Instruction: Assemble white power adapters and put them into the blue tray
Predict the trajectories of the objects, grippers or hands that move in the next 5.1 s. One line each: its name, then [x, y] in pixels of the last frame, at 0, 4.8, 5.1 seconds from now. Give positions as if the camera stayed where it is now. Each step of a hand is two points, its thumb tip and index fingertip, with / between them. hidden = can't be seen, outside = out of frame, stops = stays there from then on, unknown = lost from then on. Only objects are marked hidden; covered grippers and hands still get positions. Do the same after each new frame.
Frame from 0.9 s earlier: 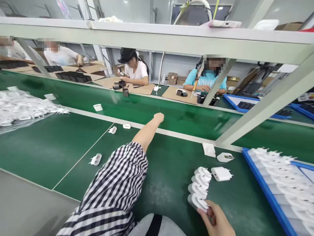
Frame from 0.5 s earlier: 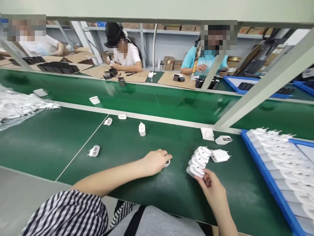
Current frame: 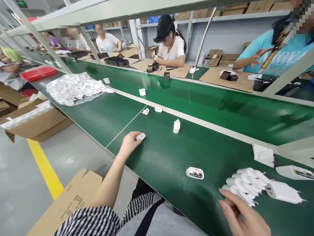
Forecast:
white plug cap with prongs: [146, 111] [201, 180] [197, 174]
left hand: [141, 139]/[141, 134] [205, 201]/[213, 175] [202, 185]/[204, 157]

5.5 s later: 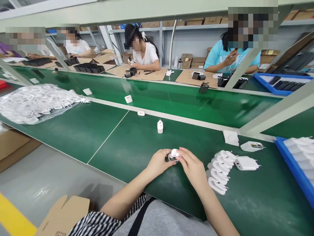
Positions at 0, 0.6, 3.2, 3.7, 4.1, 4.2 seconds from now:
white adapter shell: [129, 99] [129, 99] [129, 99] [171, 162] stops
white plug cap with prongs: [141, 113] [141, 113] [141, 112] [178, 158] [174, 161] [172, 162]
left hand: [175, 162]/[174, 153] [174, 163]/[173, 152] [142, 114]/[144, 113] [169, 161]/[169, 148] [172, 165]/[173, 158] [171, 167]/[172, 159]
right hand: [179, 156]/[175, 152] [176, 159]/[172, 154] [194, 195]/[190, 194] [180, 162]/[176, 160] [172, 163]/[171, 155] [173, 164]/[169, 158]

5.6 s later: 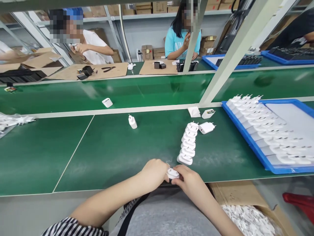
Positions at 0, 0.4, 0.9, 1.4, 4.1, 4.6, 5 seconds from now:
row of white power adapters: [188, 143] [188, 143] [192, 145] [280, 117] hidden hidden hidden
white adapter shell: [173, 174] [185, 169] [191, 166] [283, 152] hidden hidden hidden
white adapter shell: [107, 102] [107, 102] [107, 102] [107, 102] [174, 114] hidden hidden
clear bag of white plug caps: [10, 123] [10, 123] [10, 123] [10, 123] [10, 123] [10, 123] outside
left hand: [169, 177]/[169, 177] [186, 174]/[176, 144] [191, 171]/[191, 139] [273, 160]/[259, 111] [178, 125]/[179, 120] [64, 159]/[60, 156] outside
right hand: [177, 179]/[173, 176] [209, 158]/[207, 152] [196, 117]/[187, 119] [278, 77]/[258, 85] [198, 130]/[197, 122] unknown

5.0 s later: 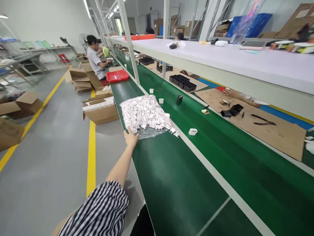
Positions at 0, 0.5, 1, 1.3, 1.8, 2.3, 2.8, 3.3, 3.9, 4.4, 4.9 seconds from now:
white adapter shell: [193, 132] [193, 132] [193, 132] [193, 132] [193, 132] [193, 132] [252, 195] outside hidden outside hidden
clear bag of white plug caps: [146, 115] [142, 114] [148, 133] [158, 161] [183, 207] [179, 203] [181, 189] stops
left hand: [138, 135]/[128, 129] [135, 134]/[134, 135] [143, 163]/[140, 165] [152, 205]/[151, 208] outside unknown

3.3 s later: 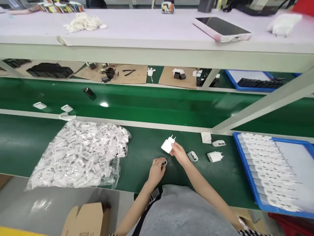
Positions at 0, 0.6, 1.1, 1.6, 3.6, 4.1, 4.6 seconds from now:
white power adapter: [168, 145] [210, 178] [293, 190] hidden hidden hidden hidden
white adapter shell: [164, 163] [177, 165] [172, 165] [179, 165] stops
left hand: [162, 166]/[165, 159] [180, 171]/[180, 161] [173, 167]/[174, 159] [176, 168]/[176, 160] unknown
right hand: [169, 143]/[166, 144] [222, 187]/[223, 177] [289, 192]/[290, 184] [301, 183]/[310, 178] [300, 201]/[301, 199] [295, 202]/[297, 199] [305, 210]/[311, 201]

